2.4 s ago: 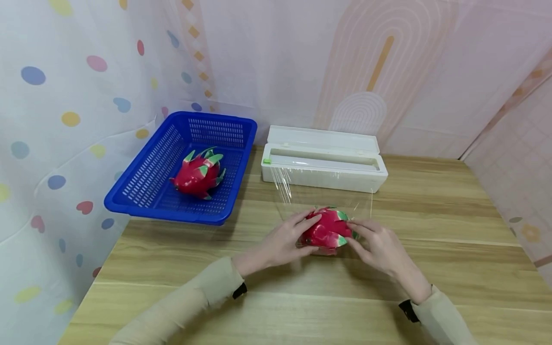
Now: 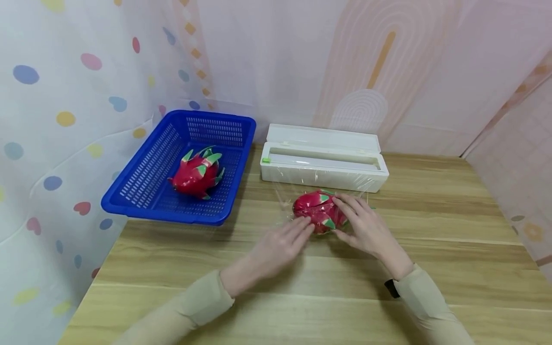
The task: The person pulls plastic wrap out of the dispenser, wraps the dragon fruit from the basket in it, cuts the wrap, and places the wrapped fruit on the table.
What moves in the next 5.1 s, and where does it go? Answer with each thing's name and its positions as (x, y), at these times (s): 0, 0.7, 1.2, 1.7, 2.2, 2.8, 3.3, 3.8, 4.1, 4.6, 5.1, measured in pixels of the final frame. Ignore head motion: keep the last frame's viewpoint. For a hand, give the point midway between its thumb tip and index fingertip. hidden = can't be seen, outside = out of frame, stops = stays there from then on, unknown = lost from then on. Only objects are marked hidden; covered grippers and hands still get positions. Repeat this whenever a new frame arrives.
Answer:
red dragon fruit with green tips: (317, 211) (317, 206) (316, 199) (318, 194) stops
clear plastic wrap sheet: (321, 196) (321, 195) (319, 191) stops
left hand: (295, 229) (297, 223) (297, 207) (297, 196) (297, 191) (296, 189) (297, 187) (307, 193) (305, 193) (303, 192) (299, 193)
right hand: (320, 214) (317, 206) (314, 193) (312, 186) (311, 192) stops

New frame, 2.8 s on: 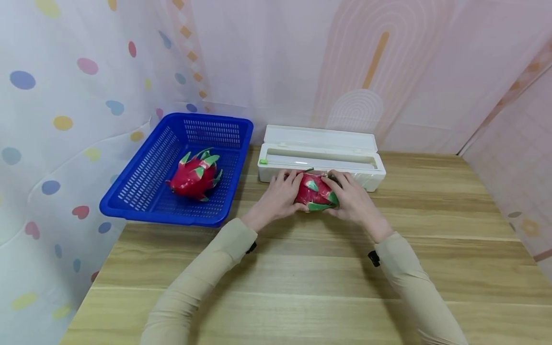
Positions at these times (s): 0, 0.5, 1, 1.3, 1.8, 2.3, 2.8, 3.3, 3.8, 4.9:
left hand: (293, 189) (295, 187) (304, 193) (303, 193) (300, 192) (297, 193) (295, 192) (268, 184) (265, 206) (280, 179)

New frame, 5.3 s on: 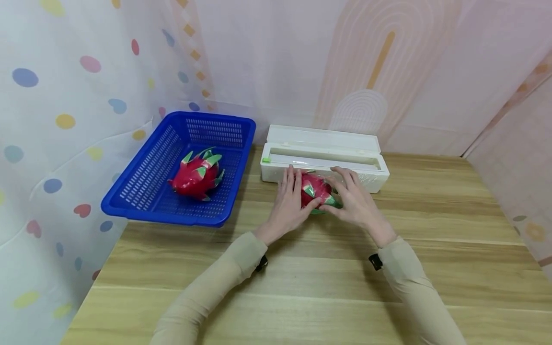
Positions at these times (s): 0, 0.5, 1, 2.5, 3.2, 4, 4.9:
red dragon fruit with green tips: (314, 192) (314, 191) (310, 193) (301, 196) stops
clear plastic wrap sheet: (317, 187) (316, 187) (312, 188) (302, 192) stops
left hand: (296, 183) (297, 183) (296, 185) (251, 159) stops
right hand: (309, 193) (309, 192) (304, 191) (292, 162) (258, 153) (251, 161) (255, 160)

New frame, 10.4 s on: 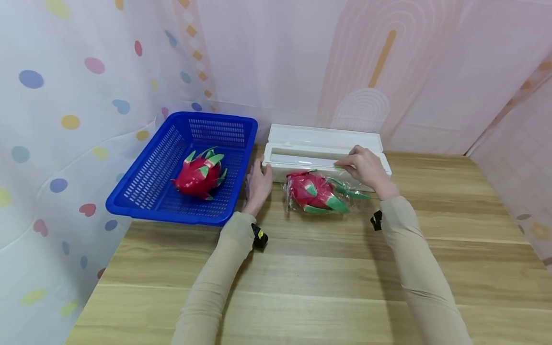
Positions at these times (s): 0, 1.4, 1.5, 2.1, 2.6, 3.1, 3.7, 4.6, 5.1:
small green slide cutter: hidden hidden hidden hidden hidden (375, 166) (383, 166) stops
left hand: (254, 159) (253, 159) (254, 158) (260, 156) (258, 157) (258, 157) (259, 157) (267, 160) (297, 196)
right hand: (325, 166) (343, 167) (343, 167) (342, 168) (349, 169) (365, 170) (375, 170) (355, 181) (315, 200)

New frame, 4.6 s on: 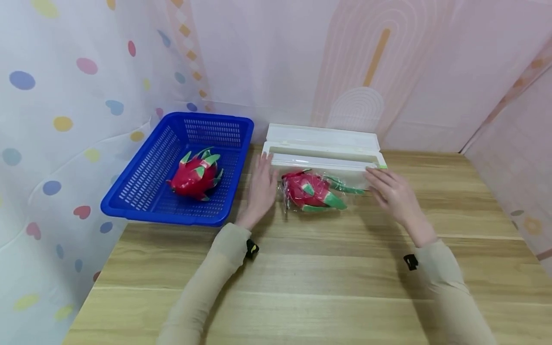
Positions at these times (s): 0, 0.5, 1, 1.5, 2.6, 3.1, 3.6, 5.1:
red dragon fruit with green tips: (310, 191) (313, 192) (312, 194) (316, 209) (324, 216) (324, 214) (315, 207) (316, 207)
clear plastic wrap sheet: (320, 188) (317, 188) (316, 190) (320, 208) (327, 216) (328, 214) (321, 207) (322, 207)
left hand: (263, 160) (293, 196) (293, 194) (294, 204) (303, 216) (298, 209) (285, 203) (285, 204)
right hand: (351, 180) (312, 199) (310, 198) (316, 209) (334, 218) (336, 219) (340, 206) (340, 203)

